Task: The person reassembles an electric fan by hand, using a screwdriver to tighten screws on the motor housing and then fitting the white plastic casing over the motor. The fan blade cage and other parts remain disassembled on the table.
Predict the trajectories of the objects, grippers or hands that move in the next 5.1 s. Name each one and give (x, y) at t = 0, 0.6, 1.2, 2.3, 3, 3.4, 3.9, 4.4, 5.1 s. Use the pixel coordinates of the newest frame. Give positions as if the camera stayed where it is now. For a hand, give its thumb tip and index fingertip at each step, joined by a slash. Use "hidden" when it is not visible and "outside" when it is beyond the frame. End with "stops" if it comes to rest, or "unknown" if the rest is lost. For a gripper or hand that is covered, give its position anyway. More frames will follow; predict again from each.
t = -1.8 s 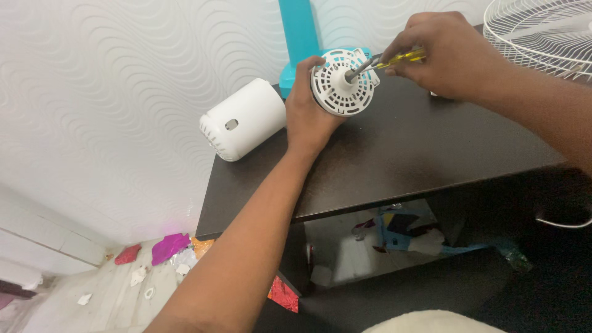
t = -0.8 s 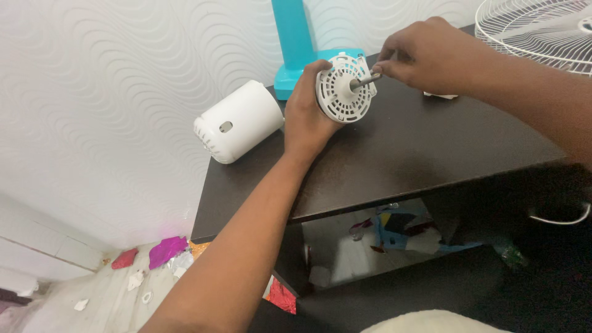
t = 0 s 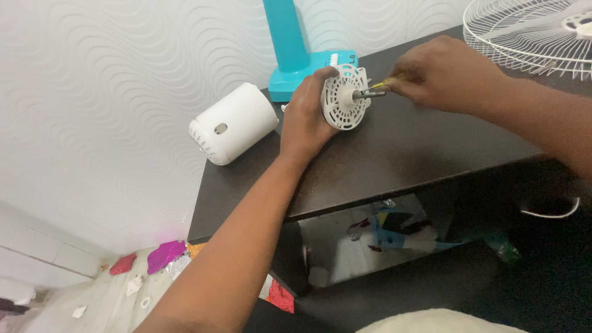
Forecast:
yellow-handled screwdriver: (379, 86) (400, 88) (397, 92) (398, 89) (395, 90) (394, 90) (385, 94) (388, 96) (389, 97)
right hand: (390, 88)/(400, 80) (395, 94)/(406, 87) (400, 100)/(399, 83) (396, 96)/(407, 86) (397, 97)/(405, 83) (393, 100)/(398, 82) (391, 89)/(398, 101) (399, 108)/(399, 89) (390, 89)/(393, 108)

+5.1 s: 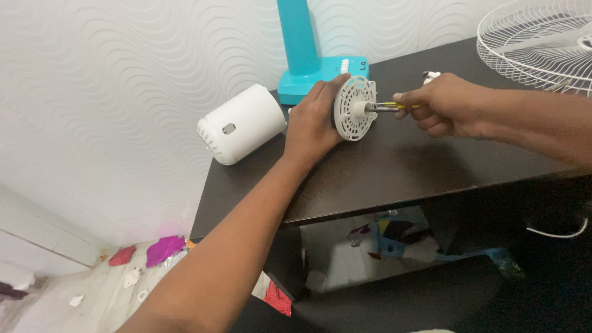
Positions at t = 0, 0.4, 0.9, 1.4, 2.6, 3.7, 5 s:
yellow-handled screwdriver: (396, 105) (404, 104) (387, 103) (387, 103) (397, 86) (378, 91) (393, 89)
right hand: (397, 98)/(399, 116) (399, 113)/(397, 103) (400, 115)/(393, 97) (392, 105)/(392, 98) (392, 98)/(385, 87) (393, 92)/(409, 93) (394, 99)/(400, 83)

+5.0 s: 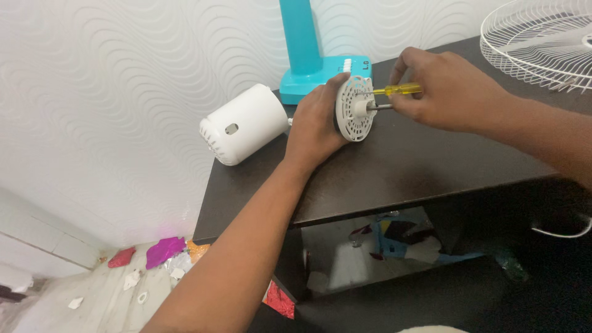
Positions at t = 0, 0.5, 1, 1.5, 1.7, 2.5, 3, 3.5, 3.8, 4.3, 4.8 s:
fan motor with white vented plate: (353, 109) (354, 110) (354, 109) (353, 110) (353, 110) (343, 90) (344, 95) (347, 96) (349, 99) stops
yellow-handled screwdriver: (397, 90) (399, 87) (421, 115) (443, 114) stops
small metal screw: hidden hidden (428, 73) (428, 73) (423, 75) (397, 86) (372, 97) (347, 107) (348, 115) (349, 115) (353, 113)
left hand: (361, 125)/(347, 73) (362, 127)/(347, 73) (361, 126)/(346, 74) (360, 131)/(345, 75) (362, 128)/(345, 73) (358, 116)/(322, 66) (363, 120)/(325, 65) (367, 124)/(334, 67) (368, 125)/(338, 68) (366, 123)/(340, 67) (367, 125)/(343, 70)
right hand: (398, 100)/(404, 83) (410, 81)/(416, 98) (423, 125)/(443, 111) (437, 69)/(426, 63) (440, 73)/(429, 73) (432, 41)/(429, 37) (378, 105)/(377, 95) (349, 111)/(352, 103) (353, 115)/(354, 108) stops

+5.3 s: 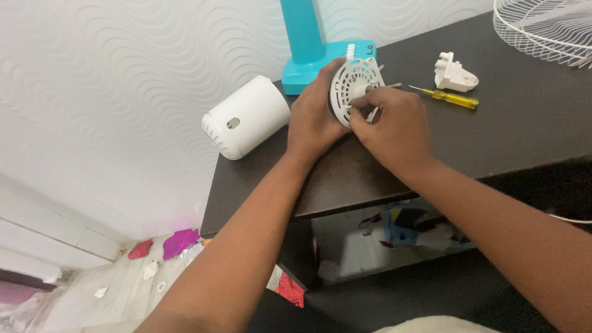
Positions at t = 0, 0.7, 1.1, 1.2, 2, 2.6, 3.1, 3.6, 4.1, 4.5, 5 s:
yellow-handled screwdriver: (448, 97) (441, 95) (439, 95) (436, 94) (406, 67) (385, 91) (378, 98) (392, 98) (393, 98) (376, 104) (391, 106)
left hand: (365, 113)/(341, 59) (364, 115)/(343, 57) (363, 114)/(343, 58) (362, 115)/(343, 58) (357, 109)/(329, 57) (361, 109)/(332, 58) (361, 108)/(337, 59) (362, 112)/(339, 60) (362, 113)/(342, 60) (363, 118)/(345, 60) (364, 119)/(349, 60)
right hand: (354, 110)/(355, 101) (401, 116)/(403, 107) (442, 110)/(452, 83) (435, 108)/(451, 91) (408, 70)/(401, 59) (393, 95)/(382, 83) (388, 97)/(398, 89) (394, 114)/(405, 80) (398, 110)/(406, 81) (389, 107)/(414, 101) (394, 118)/(418, 111)

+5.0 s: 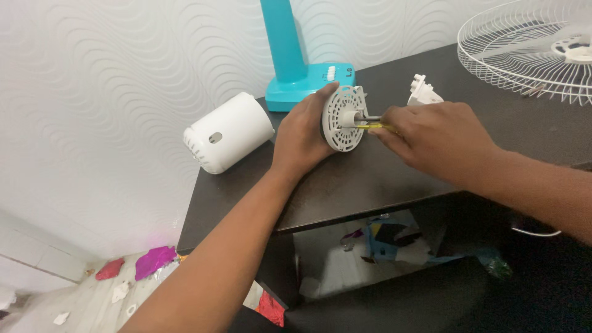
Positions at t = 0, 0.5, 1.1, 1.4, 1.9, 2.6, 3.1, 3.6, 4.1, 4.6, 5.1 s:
fan motor with white vented plate: (342, 118) (333, 111) (332, 111) (330, 110) (330, 111) (332, 112) stops
yellow-handled screwdriver: (375, 126) (364, 123) (348, 115) (345, 116) (348, 114) (350, 120) (354, 118) (353, 116) (343, 123) (350, 126) (372, 129)
left hand: (349, 137)/(335, 82) (339, 123)/(323, 77) (340, 125)/(322, 79) (338, 126)/(321, 78) (339, 125)/(322, 80) (342, 128)/(320, 76) (340, 129)/(313, 72) (337, 132)/(314, 74) (339, 136)/(312, 74) stops
right hand: (378, 137)/(399, 130) (365, 132)/(379, 122) (364, 123)/(381, 118) (358, 122)/(380, 115) (356, 123)/(377, 114) (359, 131)/(370, 116) (357, 131)/(359, 114) (349, 124)/(363, 123) (352, 138)/(354, 129) (356, 122)/(354, 139) (359, 135)/(361, 127)

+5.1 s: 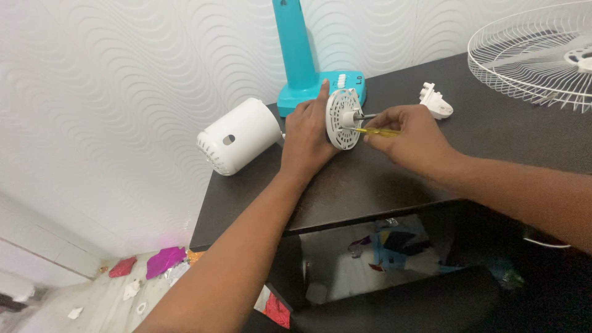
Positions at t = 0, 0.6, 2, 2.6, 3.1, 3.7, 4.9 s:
fan motor with white vented plate: (341, 118) (343, 118) (342, 117) (343, 105) (330, 108) (327, 107) (332, 109)
yellow-handled screwdriver: (377, 132) (366, 132) (461, 122) (461, 122) (461, 122) (461, 122) hidden
white plastic mounting bracket: (434, 102) (434, 102) (430, 100) (448, 86) (411, 86) (393, 101) (404, 93)
left hand: (349, 140)/(323, 79) (350, 138)/(323, 80) (344, 141)/(331, 94) (355, 129)/(329, 92) (325, 109)/(320, 99) (321, 100)/(315, 99) (323, 104)/(320, 101)
right hand: (366, 138)/(368, 131) (372, 124)/(369, 139) (434, 105)/(451, 91) (452, 97)/(461, 82) (427, 92)/(429, 81) (403, 104)/(402, 86) (417, 94)/(413, 83)

